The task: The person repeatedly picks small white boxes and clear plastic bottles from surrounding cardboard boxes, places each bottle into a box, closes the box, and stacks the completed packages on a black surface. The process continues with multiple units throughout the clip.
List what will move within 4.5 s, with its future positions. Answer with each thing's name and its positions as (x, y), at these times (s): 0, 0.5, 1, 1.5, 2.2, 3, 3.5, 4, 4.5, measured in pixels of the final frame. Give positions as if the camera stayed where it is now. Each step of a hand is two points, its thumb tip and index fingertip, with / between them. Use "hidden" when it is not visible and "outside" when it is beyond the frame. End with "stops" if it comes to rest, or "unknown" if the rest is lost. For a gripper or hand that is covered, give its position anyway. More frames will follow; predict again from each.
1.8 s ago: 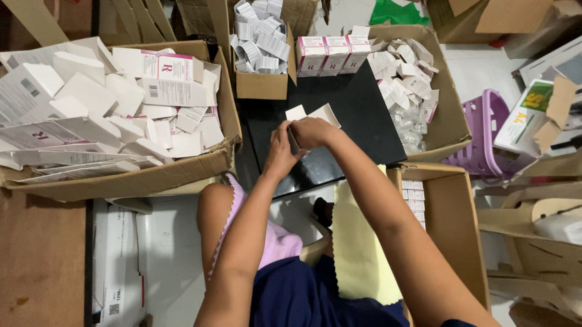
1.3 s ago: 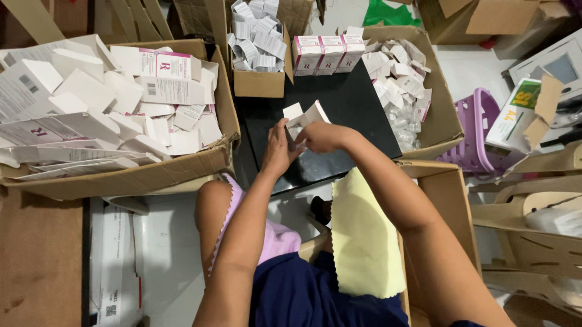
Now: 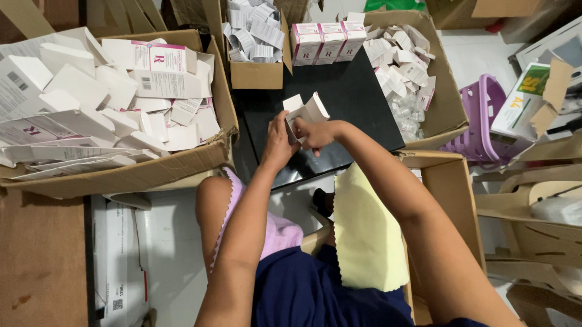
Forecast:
white and pink carton: (304, 119) (305, 124) (301, 120) (299, 123) (302, 122) (311, 62) (305, 68) stops
white and pink carton: (164, 71) (164, 71) (164, 71) (164, 71) (164, 71) (164, 71) (164, 71) (199, 68) (280, 114)
left hand: (299, 145)/(286, 110) (308, 142)/(285, 107) (306, 133)/(290, 111) (308, 139)/(289, 112) (305, 138)/(285, 108) (308, 127)/(283, 103) (210, 114)/(183, 107) (219, 115)/(176, 114) (301, 134)/(264, 93)
right hand: (307, 148)/(299, 134) (317, 104)/(319, 94) (316, 113)/(319, 105) (302, 129)/(306, 121) (303, 138)/(301, 123) (314, 73)/(310, 57) (195, 97)/(185, 80) (236, 90)/(237, 74) (307, 135)/(302, 118)

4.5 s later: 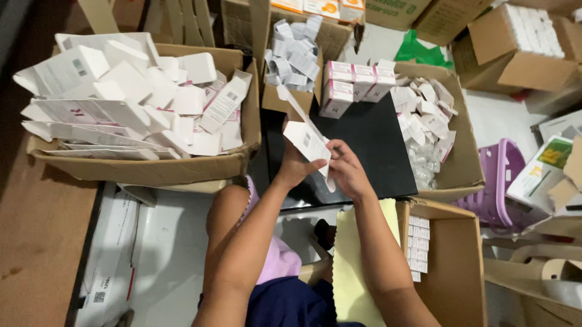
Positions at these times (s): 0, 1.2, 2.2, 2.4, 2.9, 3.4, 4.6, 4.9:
white and pink carton: (309, 141) (332, 156) (322, 154) (326, 155) (319, 164) (319, 164) (319, 164) (329, 157)
clear plastic bottle: hidden hidden hidden hidden hidden hidden (384, 158) (357, 160)
left hand: (327, 164)/(299, 119) (332, 173)/(328, 138) (328, 172)/(318, 133) (328, 176)/(328, 143) (387, 172)/(390, 153) (414, 170)/(419, 163) (362, 177)/(366, 156) (325, 162)/(322, 143)
right hand: (331, 165)/(330, 149) (371, 145)/(371, 140) (330, 165)/(334, 155) (336, 159)/(341, 151) (421, 134)/(430, 119) (403, 168)/(405, 167) (390, 151)/(397, 146) (358, 153)/(366, 146)

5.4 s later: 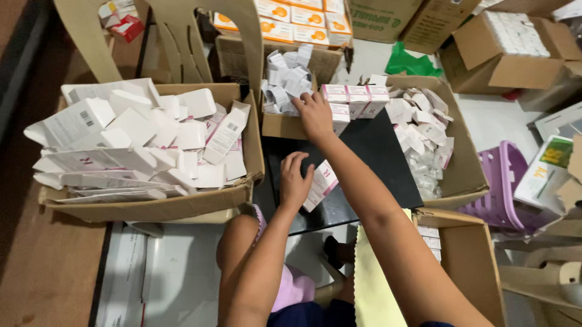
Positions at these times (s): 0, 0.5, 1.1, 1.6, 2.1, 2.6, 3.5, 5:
white and pink carton: (320, 183) (331, 174) (331, 174) (331, 174) (331, 174) (331, 174) (328, 173) (336, 174)
clear plastic bottle: (351, 175) (350, 179) (351, 174) (345, 182) (355, 177) (348, 169) (359, 154) (355, 159)
folded paper leaflet: hidden (334, 151) (327, 176) (326, 187) (346, 186) (342, 177) (351, 159) (347, 164)
left hand: (311, 166)/(306, 154) (325, 167)/(305, 145) (319, 165)/(323, 166) (332, 168)/(337, 166) (345, 191)/(348, 168) (343, 182)/(339, 161) (316, 207)/(307, 161) (316, 164)/(323, 157)
right hand: (302, 110)/(295, 101) (344, 151)/(344, 146) (350, 172)/(356, 162) (352, 180)/(353, 172) (365, 173)/(364, 164) (361, 165)/(361, 152) (358, 161)/(357, 151) (360, 168)/(352, 155)

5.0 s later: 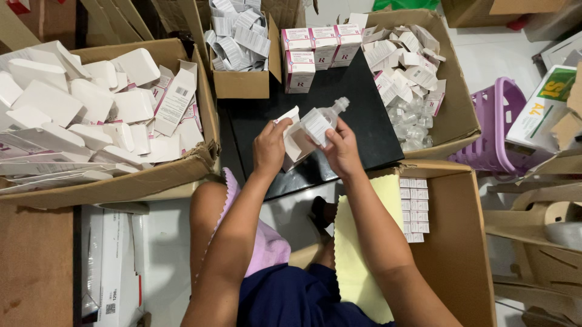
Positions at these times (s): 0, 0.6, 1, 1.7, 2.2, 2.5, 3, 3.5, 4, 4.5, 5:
white and pink carton: (293, 141) (295, 143) (291, 141) (302, 145) (306, 144) (302, 144) (304, 144) (301, 142) (302, 146) (294, 144) (286, 139)
clear plastic bottle: (323, 120) (319, 125) (310, 133) (315, 142) (311, 143) (308, 144) (304, 145) (301, 144) (305, 147) (295, 145) hidden
left hand: (282, 129)/(289, 120) (289, 140)/(288, 115) (292, 143)/(282, 113) (298, 149)/(291, 118) (299, 152)/(295, 121) (293, 149)/(285, 119) (289, 149)/(283, 119) (287, 147)/(280, 117) (291, 151)/(286, 121) (281, 145)/(277, 115) (283, 144)/(261, 112)
right hand: (329, 129)/(321, 115) (315, 138)/(329, 112) (307, 150)/(320, 122) (311, 159)/(319, 130) (302, 154)/(308, 138) (307, 156)/(303, 145) (314, 172)/(297, 152) (312, 172)/(291, 157) (324, 164)/(308, 135) (312, 157)/(299, 134) (305, 141)/(307, 137)

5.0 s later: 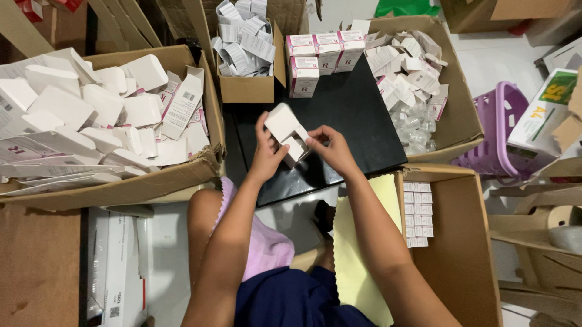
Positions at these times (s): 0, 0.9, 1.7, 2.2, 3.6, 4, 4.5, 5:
white and pink carton: (291, 140) (298, 149) (330, 115) (333, 75) stops
white and pink carton: (183, 105) (183, 105) (183, 105) (183, 105) (178, 95) (211, 102) (291, 112) (296, 121)
left hand: (287, 146)/(265, 114) (288, 154)/(299, 137) (301, 144)/(293, 117) (308, 96)/(307, 84) (182, 130)/(167, 115) (229, 136)/(163, 99) (292, 146)/(283, 112) (301, 142)/(275, 111)
right hand: (309, 143)/(311, 139) (315, 151)/(312, 146) (333, 127)/(341, 109) (337, 86)/(339, 69) (189, 105)/(186, 98) (229, 121)/(225, 122) (302, 127)/(321, 116) (286, 146)/(303, 106)

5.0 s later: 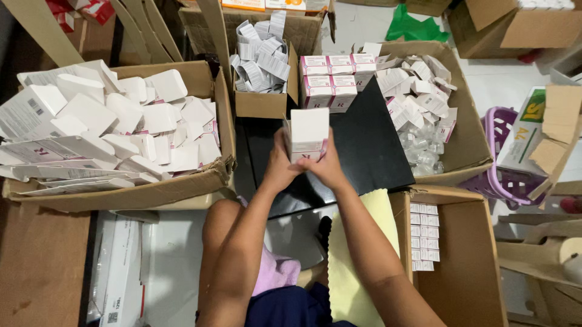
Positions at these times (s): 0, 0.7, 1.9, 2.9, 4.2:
white and pink carton: (308, 138) (303, 133) (302, 150) (300, 136) (335, 161)
left hand: (312, 158)/(289, 127) (305, 152)/(295, 131) (301, 159)/(287, 141) (284, 154)/(261, 137) (411, 168)/(412, 147)
right hand: (297, 161)/(316, 124) (325, 132)/(333, 114) (313, 137)/(313, 134) (322, 138)/(330, 127) (424, 143)/(425, 140)

